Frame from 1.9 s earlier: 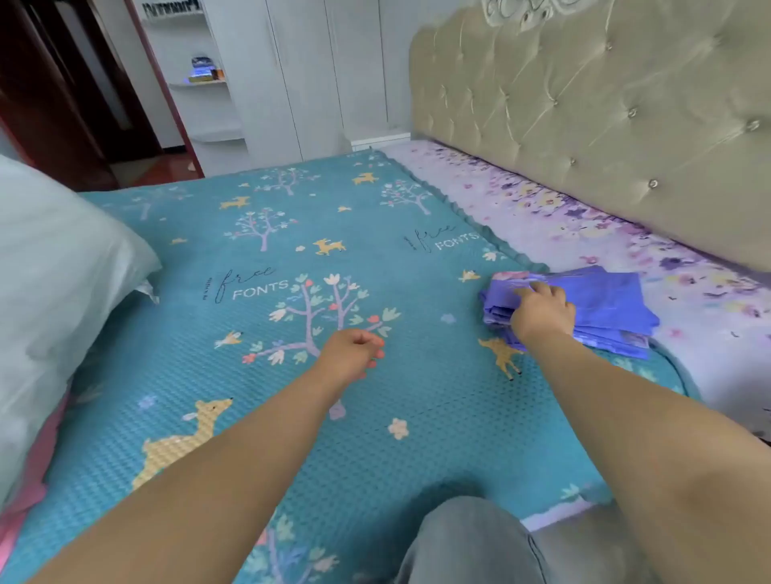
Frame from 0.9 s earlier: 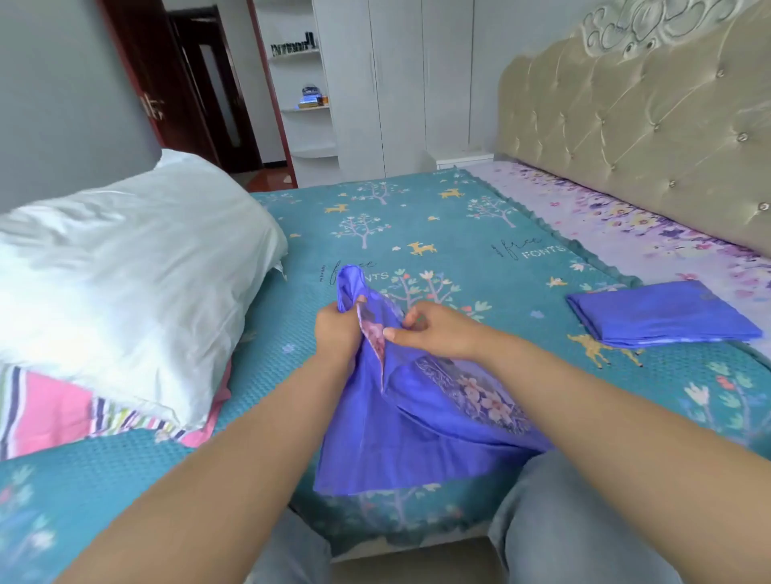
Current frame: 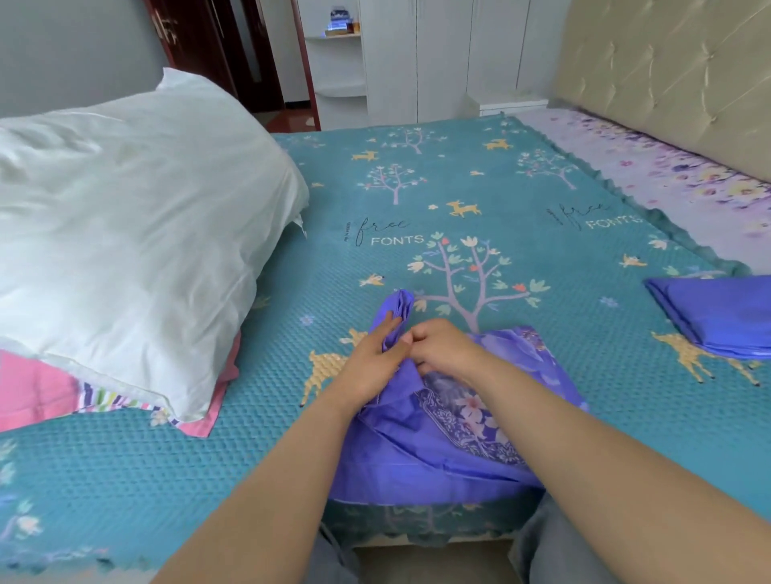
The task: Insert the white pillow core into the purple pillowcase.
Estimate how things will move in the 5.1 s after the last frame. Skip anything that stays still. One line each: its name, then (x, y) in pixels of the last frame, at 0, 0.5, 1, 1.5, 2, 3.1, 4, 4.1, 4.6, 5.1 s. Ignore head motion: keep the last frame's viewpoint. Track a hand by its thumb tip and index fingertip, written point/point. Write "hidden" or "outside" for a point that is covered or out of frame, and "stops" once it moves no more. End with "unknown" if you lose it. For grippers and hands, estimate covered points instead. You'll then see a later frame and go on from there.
purple floral pillowcase: (440, 427) (421, 404) (453, 384) (424, 352) (428, 366) (459, 378) (419, 337) (413, 335) (488, 406) (480, 405)
left hand: (408, 335)/(401, 315) (276, 319)/(290, 331) (374, 353)/(364, 356) (260, 321)/(263, 307) (368, 349)/(346, 314) (409, 336)/(390, 304) (375, 364)/(353, 378) (368, 338)/(339, 338) (401, 343)/(381, 308) (421, 343)/(426, 331)
right hand: (399, 349)/(398, 354) (454, 278)/(463, 286) (487, 283)/(490, 303) (587, 255)/(591, 245) (485, 352)/(486, 318) (522, 324)/(566, 324) (441, 341)/(482, 304) (448, 348)/(466, 333) (523, 335)/(533, 338) (492, 337)/(501, 317)

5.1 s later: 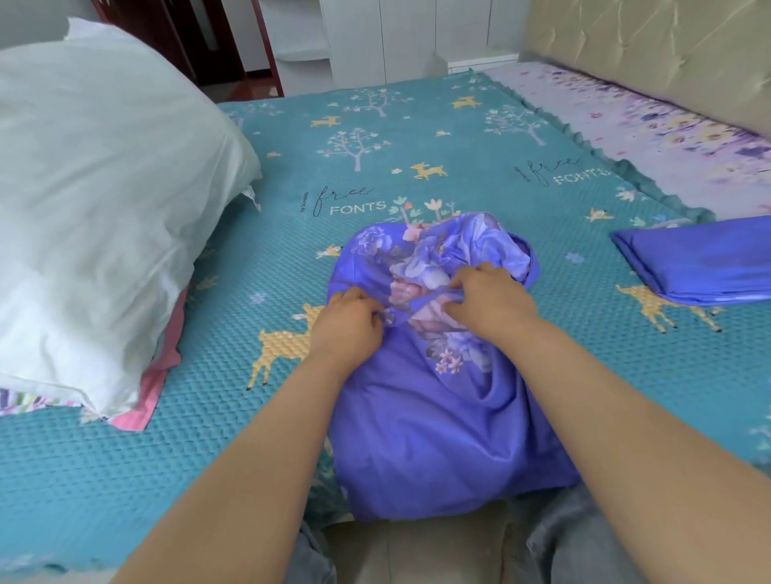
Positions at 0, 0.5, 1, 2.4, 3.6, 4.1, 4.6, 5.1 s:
purple floral pillowcase: (440, 373) (429, 366) (421, 369) (179, 156) (384, 350) (369, 320) (354, 336) (344, 334)
white pillow core: (108, 205) (108, 205) (108, 205) (108, 205) (108, 205) (108, 205) (108, 205) (5, 211)
left hand: (375, 313)/(381, 300) (393, 289)/(353, 286) (329, 319)/(301, 270) outside (290, 314)/(285, 305) (298, 307)/(325, 287) (266, 332)/(291, 325) (81, 237)/(4, 201)
right hand: (448, 300)/(458, 279) (454, 300)/(460, 281) (454, 233)/(456, 239) (329, 62)/(344, 65) (397, 353)/(403, 339) (371, 374)/(357, 355) (333, 352)/(357, 356) (246, 280)/(233, 281)

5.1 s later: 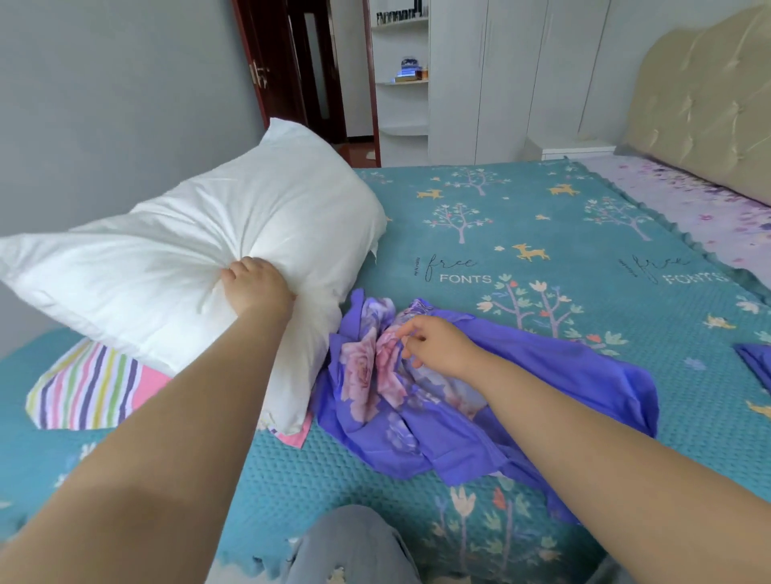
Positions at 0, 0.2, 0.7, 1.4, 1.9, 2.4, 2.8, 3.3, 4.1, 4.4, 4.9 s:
purple floral pillowcase: (464, 397) (455, 395) (475, 420) stops
white pillow core: (235, 259) (232, 258) (264, 208) (764, 372) (720, 365) (696, 354) (685, 335) (665, 327) (621, 319) (675, 334) (762, 343)
left hand: (291, 288)/(253, 257) (245, 285)/(244, 284) (180, 156)/(195, 130) (542, 366)/(538, 335) (519, 427)/(531, 343) (536, 442)/(548, 351) (515, 369)/(524, 315) (523, 309)/(492, 291) (515, 308)/(497, 303) (522, 312)/(524, 303) (536, 312)/(548, 284)
right hand: (410, 341)/(398, 340) (397, 318)/(387, 315) (404, 200)/(376, 235) (595, 333)/(591, 296) (535, 383)/(544, 321) (536, 337)/(537, 319) (538, 313)/(532, 312) (531, 275)/(516, 291) (515, 320)/(518, 299) (533, 326)/(535, 322) (550, 325)/(542, 294)

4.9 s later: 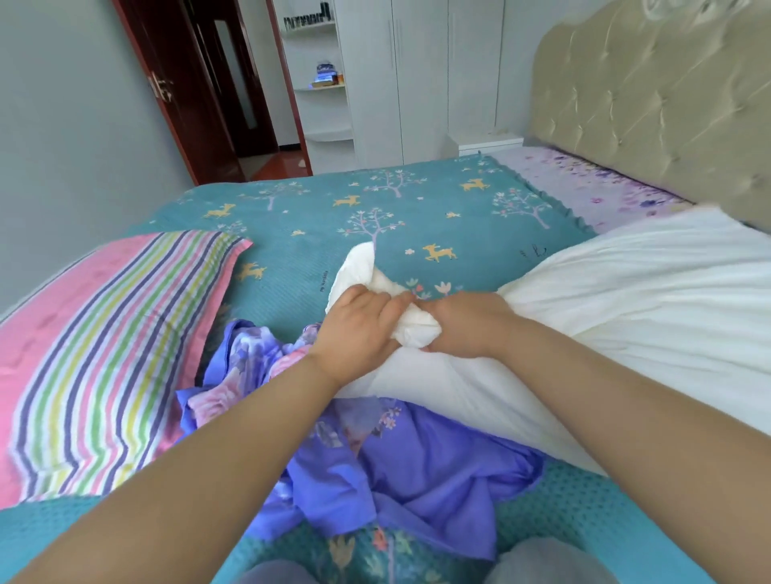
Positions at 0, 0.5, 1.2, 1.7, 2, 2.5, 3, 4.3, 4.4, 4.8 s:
purple floral pillowcase: (361, 446) (343, 447) (313, 444) (311, 443) (316, 440) (275, 483) (237, 467) (265, 478) (289, 461) (277, 443)
white pillow core: (596, 337) (582, 417) (580, 423) (582, 423) (604, 444) (601, 436) (581, 415) (561, 436) (560, 431) (554, 430)
left hand: (399, 328)/(407, 297) (310, 375)/(292, 378) (285, 375)/(304, 386) (304, 367)/(311, 375) (310, 342)/(318, 350) (242, 361)/(242, 378) (308, 307)/(302, 311) (306, 316)/(314, 313) (336, 319)/(345, 313) (322, 340)/(318, 325)
right hand: (414, 340)/(408, 306) (427, 352)/(435, 333) (419, 361)/(434, 317) (418, 373)/(413, 322) (405, 387)/(405, 343) (377, 500)/(354, 438) (375, 502)/(349, 451) (331, 418)/(315, 348) (336, 413)/(328, 359) (335, 409)/(328, 347)

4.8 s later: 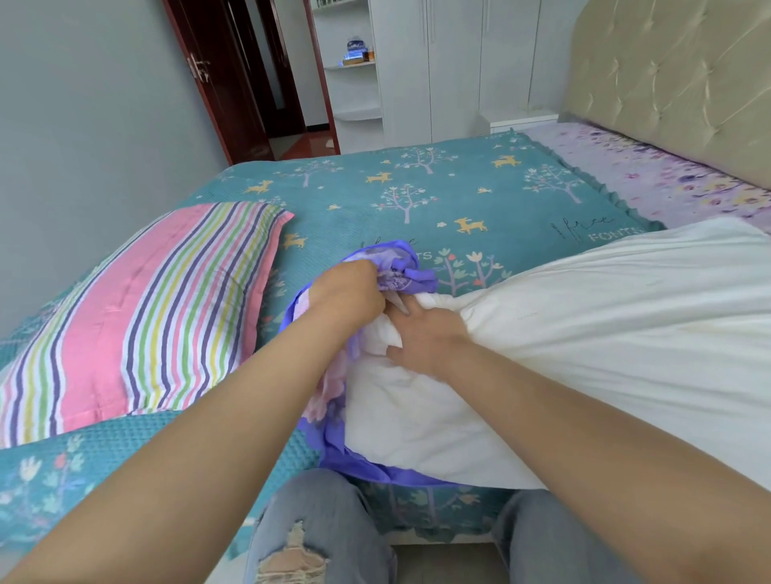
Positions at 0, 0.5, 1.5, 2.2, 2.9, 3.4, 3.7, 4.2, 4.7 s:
purple floral pillowcase: (335, 373) (350, 301) (341, 312) (351, 334) (337, 354) (381, 357) (360, 356) (346, 362) (341, 376)
white pillow core: (578, 355) (583, 353) (541, 372) (524, 374) stops
left hand: (378, 284)/(372, 273) (426, 303)/(419, 307) (390, 343)/(369, 323) (299, 355)/(292, 364) (388, 297)/(382, 309) (381, 286)/(379, 270) (347, 263)/(347, 288) (349, 297)/(350, 285) (332, 279)/(330, 292)
right hand: (386, 345)/(379, 293) (391, 345)/(399, 311) (378, 300)/(401, 316) (435, 298)/(444, 308) (401, 295)/(408, 313) (418, 292)/(418, 302) (410, 290)/(404, 299) (391, 292)/(384, 277) (373, 342)/(368, 328)

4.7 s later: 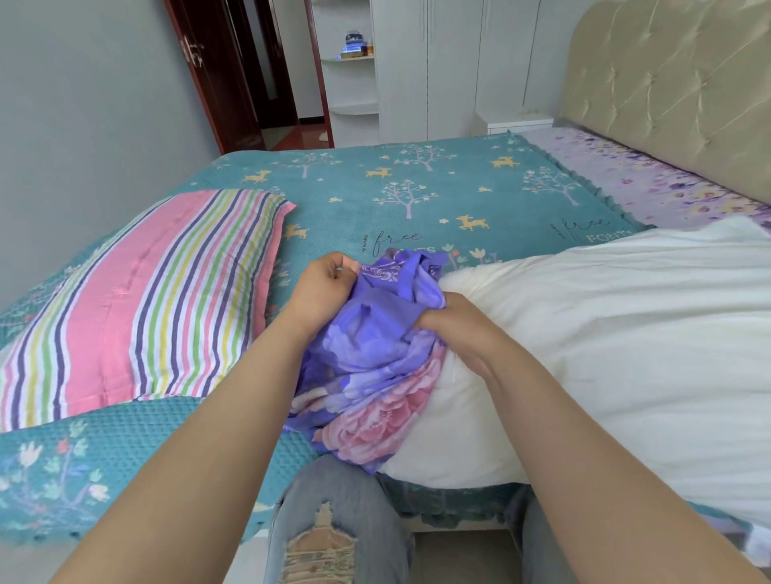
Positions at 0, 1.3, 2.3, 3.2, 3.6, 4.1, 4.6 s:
purple floral pillowcase: (367, 361) (382, 309) (368, 322) (362, 277) (353, 283) (351, 281) (351, 296)
white pillow core: (596, 361) (596, 361) (622, 370) (518, 324) (499, 321) (500, 314) (515, 316)
left hand: (357, 266)/(357, 279) (293, 240)/(306, 247) (382, 347)/(375, 334) (329, 325)/(325, 321) (324, 310)/(331, 323) (320, 310)/(332, 312) (322, 342)/(333, 330)
right hand: (401, 329)/(395, 315) (543, 230)/(540, 253) (477, 373)/(461, 314) (392, 362)/(393, 324) (387, 361)/(378, 345) (377, 344)/(370, 336) (372, 351)/(362, 321)

